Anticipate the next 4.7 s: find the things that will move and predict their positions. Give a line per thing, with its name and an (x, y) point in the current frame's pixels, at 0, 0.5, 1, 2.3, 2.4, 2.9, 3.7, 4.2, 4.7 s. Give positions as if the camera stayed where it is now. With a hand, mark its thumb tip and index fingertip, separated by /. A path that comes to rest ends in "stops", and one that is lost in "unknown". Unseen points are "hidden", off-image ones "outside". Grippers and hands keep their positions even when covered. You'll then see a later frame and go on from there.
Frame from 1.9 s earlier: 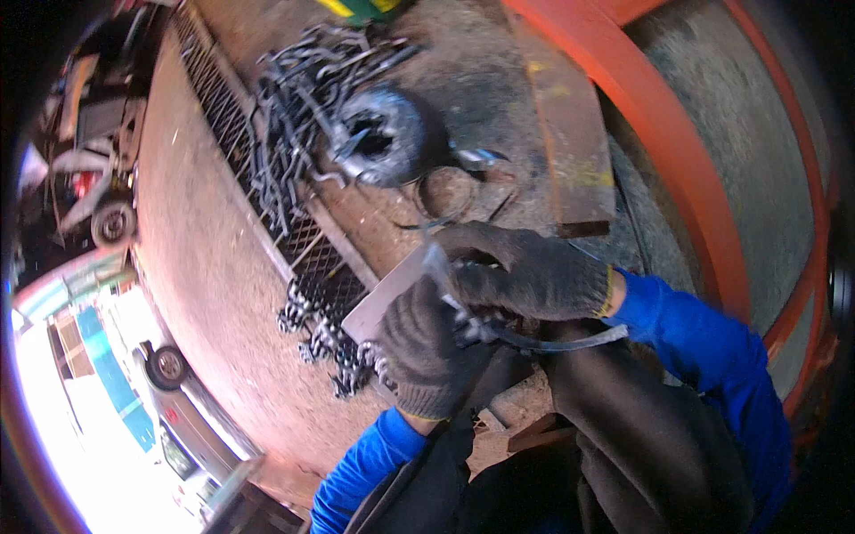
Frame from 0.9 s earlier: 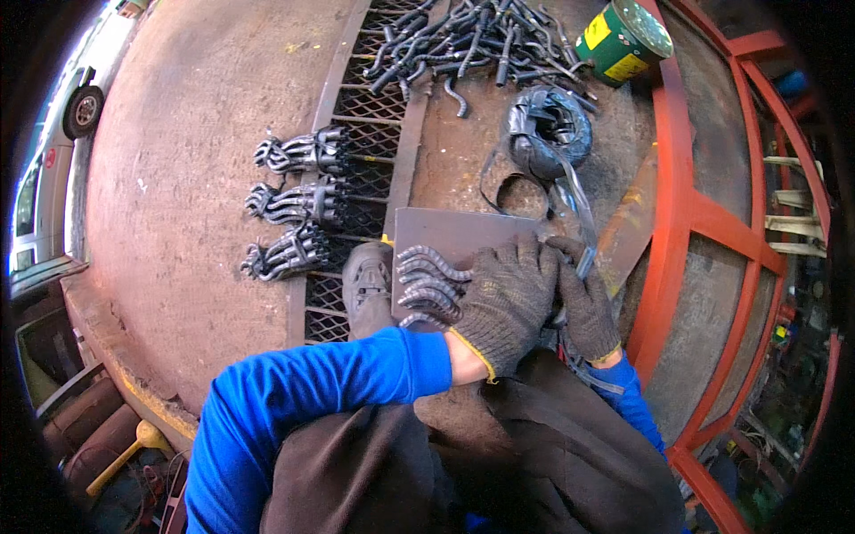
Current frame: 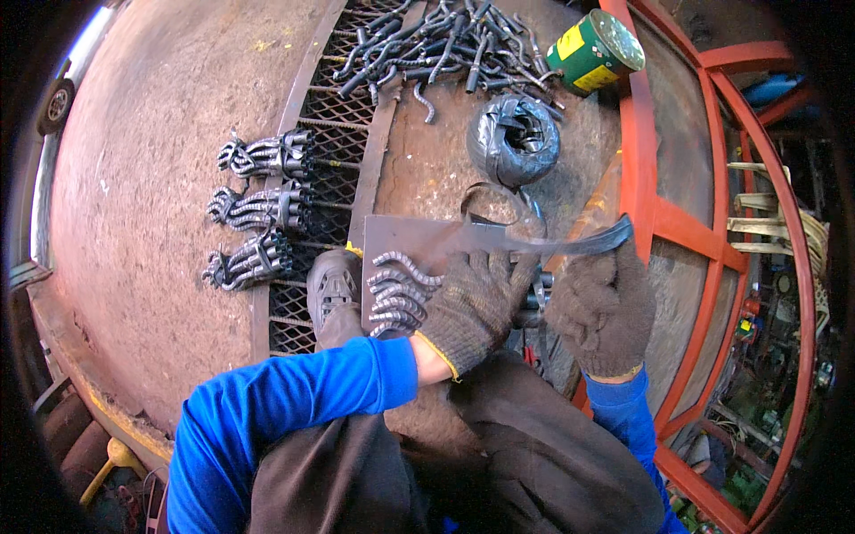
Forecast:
bundle of bent rebar hooks: (438, 294) (435, 293) (438, 290) (432, 266) (431, 264) (423, 261) (437, 267) (438, 266) (434, 260)
strip of black plastic twine: (594, 243) (535, 128) (579, 162) (573, 293) (569, 304) (553, 308) (559, 312) (551, 322) (533, 277)
left hand: (506, 297)/(520, 248) (506, 295)/(514, 243) (512, 295)/(510, 266) (512, 302)/(504, 246) (512, 300)/(503, 244) (507, 301)/(505, 245) (522, 315)/(520, 245) (519, 314)/(517, 240) (505, 290)/(512, 236)
right hand: (632, 235)/(607, 281) (572, 126)/(564, 156) (623, 181)/(616, 220) (615, 349)/(595, 388) (610, 352)/(591, 391) (597, 357)/(579, 392) (669, 330)/(684, 323) (563, 369)/(535, 371) (539, 321)/(554, 294)

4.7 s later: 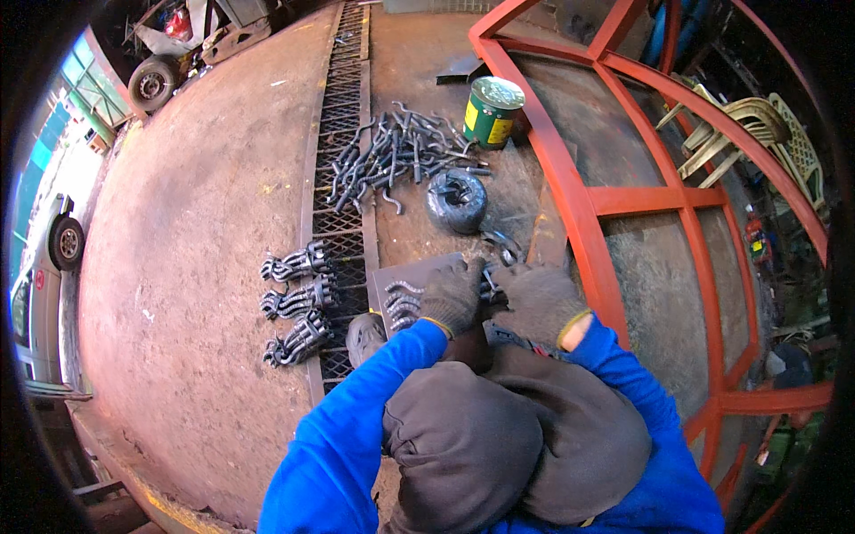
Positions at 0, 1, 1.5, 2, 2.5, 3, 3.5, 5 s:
strip of black plastic twine: (493, 276) (484, 252) (512, 261) (487, 275) (500, 287) (499, 284) (505, 287) (488, 285)
left hand: (485, 299)/(473, 261) (485, 300)/(469, 253) (491, 304)/(472, 269) (483, 296)/(470, 268) (492, 298)/(477, 266) (483, 291)/(476, 270) (491, 302)/(478, 273) (471, 315)/(463, 267)
right hand: (503, 296)/(503, 273) (482, 256)/(492, 251) (522, 294)/(508, 283) (495, 280)/(500, 276) (504, 309)/(515, 304) (496, 322)/(511, 314) (506, 329)/(518, 321) (476, 317)/(486, 302)

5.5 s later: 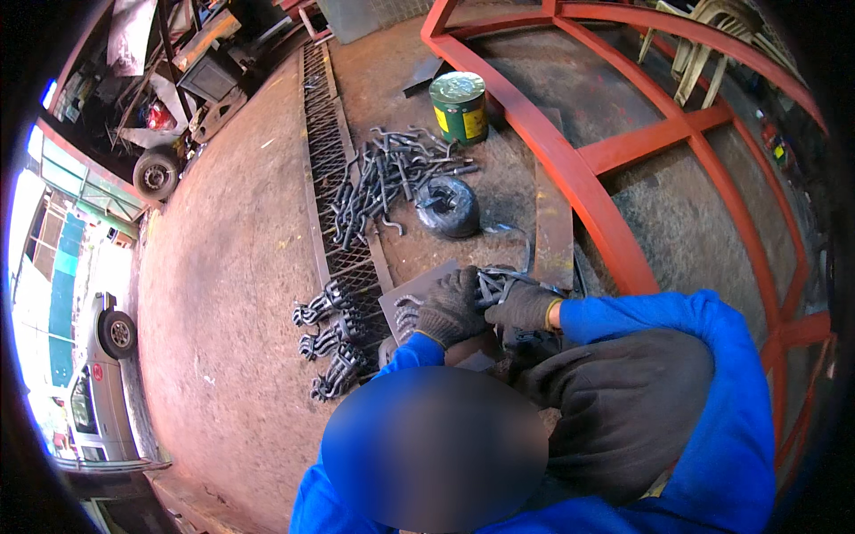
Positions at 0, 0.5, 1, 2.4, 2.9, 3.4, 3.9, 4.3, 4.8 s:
strip of black plastic twine: (500, 284) (500, 294) (490, 272) (493, 279) (495, 282) (494, 281) (505, 295) (497, 291) (522, 240)
left hand: (489, 315)/(473, 272) (489, 316)/(472, 272) (487, 314)/(467, 269) (493, 284)/(469, 251) (492, 282)/(470, 249) (495, 265)/(473, 242) (501, 287)/(474, 254) (502, 285)/(482, 258) (506, 296)/(479, 262)
right hand: (486, 329)/(489, 309) (493, 257)/(476, 282) (494, 292)/(488, 288) (497, 324)/(506, 313) (499, 331)/(510, 320) (506, 331)/(511, 320) (526, 330)/(523, 316) (510, 294)/(516, 295) (500, 250)/(500, 255)

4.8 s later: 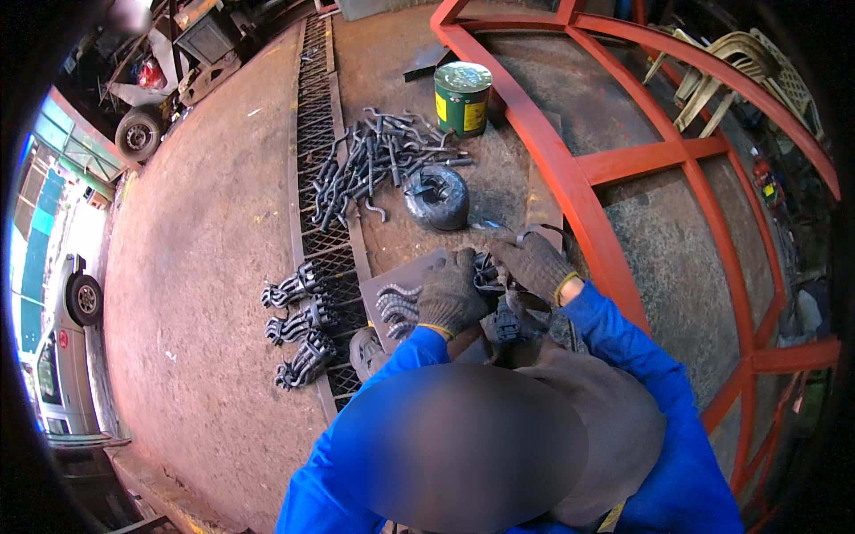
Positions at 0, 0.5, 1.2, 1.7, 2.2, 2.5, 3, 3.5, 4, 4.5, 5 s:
strip of black plastic twine: (514, 240) (517, 210) (501, 279) (500, 282) (496, 298) (515, 282) (540, 247) (519, 208) (537, 248) (532, 221) (513, 214)
left hand: (491, 297)/(466, 258) (491, 299)/(468, 258) (492, 296)/(467, 254) (487, 293)/(464, 253) (493, 288)/(470, 255) (488, 296)/(464, 255) (495, 296)/(468, 258) (495, 298)/(471, 258) (494, 295)/(473, 250) (497, 291)/(475, 247) (500, 294)/(477, 239)
right hand: (491, 249)/(489, 253) (471, 232)/(477, 235) (505, 299)/(516, 287) (520, 337)/(504, 315) (516, 334)/(506, 320) (495, 289)/(507, 284) (493, 252)/(497, 246) (477, 235)/(486, 230) (516, 266)/(516, 244) (501, 234)/(496, 229) (490, 244)/(481, 235)

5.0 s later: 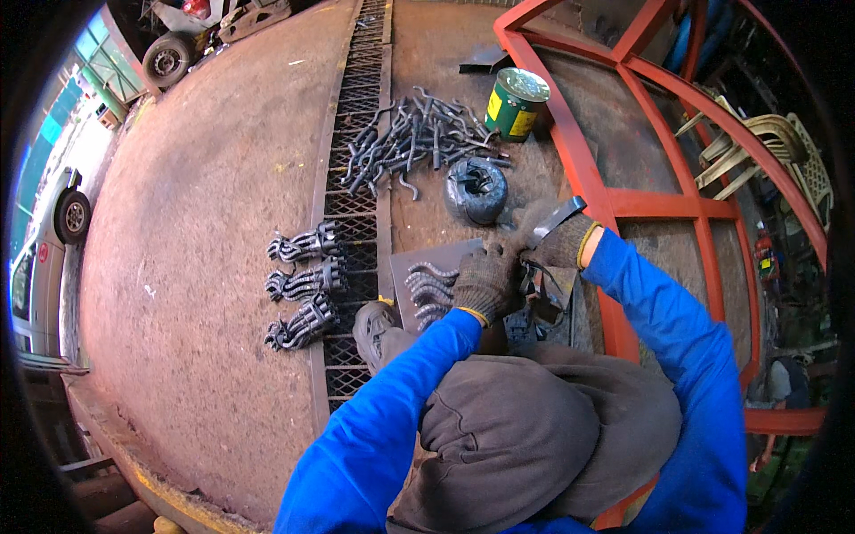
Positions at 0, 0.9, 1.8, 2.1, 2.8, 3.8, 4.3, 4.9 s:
bundle of bent rebar hooks: (458, 287) (458, 287) (450, 288) (453, 284) (442, 284) (450, 297) (454, 305) (456, 304)
strip of black plastic twine: (553, 223) (561, 253) (548, 245) (548, 245) (525, 268) (526, 279) stops
left hand: (520, 296)/(511, 239) (518, 293)/(506, 251) (515, 292)/(500, 253) (514, 292)/(502, 254) (507, 292)/(496, 251) (513, 295)/(502, 254) (516, 296)/(509, 257) (517, 292)/(511, 257)
right hand: (526, 246)/(518, 236) (535, 279)/(541, 273) (635, 332)/(622, 342) (580, 401)/(574, 400) (525, 280)/(527, 262) (530, 278)/(532, 262) (532, 288)/(537, 272) (540, 280)/(544, 265)

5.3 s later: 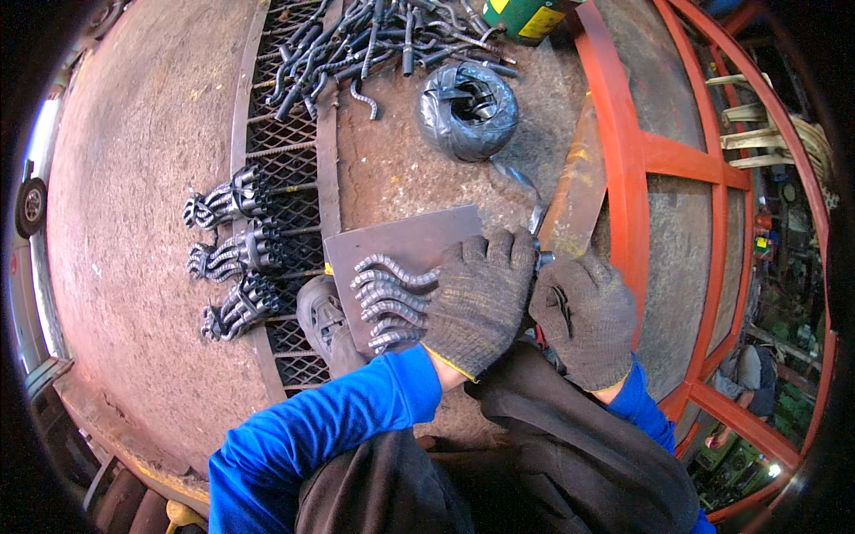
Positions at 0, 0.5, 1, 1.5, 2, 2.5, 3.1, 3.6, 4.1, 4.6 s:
strip of black plastic twine: (545, 274) (546, 292) (549, 278) (550, 279) (544, 271) (543, 265) (540, 265) (545, 276) (555, 271) (560, 273)
left hand: (517, 281)/(517, 235) (518, 287)/(516, 232) (515, 305)/(524, 235) (524, 319)/(524, 234) (520, 306)/(522, 232) (516, 292)/(518, 234) (521, 305)/(517, 231) (519, 293)/(516, 229) (513, 299)/(515, 231) (512, 309)/(526, 239)
right hand: (541, 297)/(552, 279) (580, 300)/(570, 277) (564, 279)/(569, 264) (566, 273)/(571, 256) (555, 292)/(561, 276) (552, 291)/(548, 278) (537, 281)/(546, 268) (537, 293)/(545, 256) (544, 288)/(552, 254) (552, 284)/(553, 261)

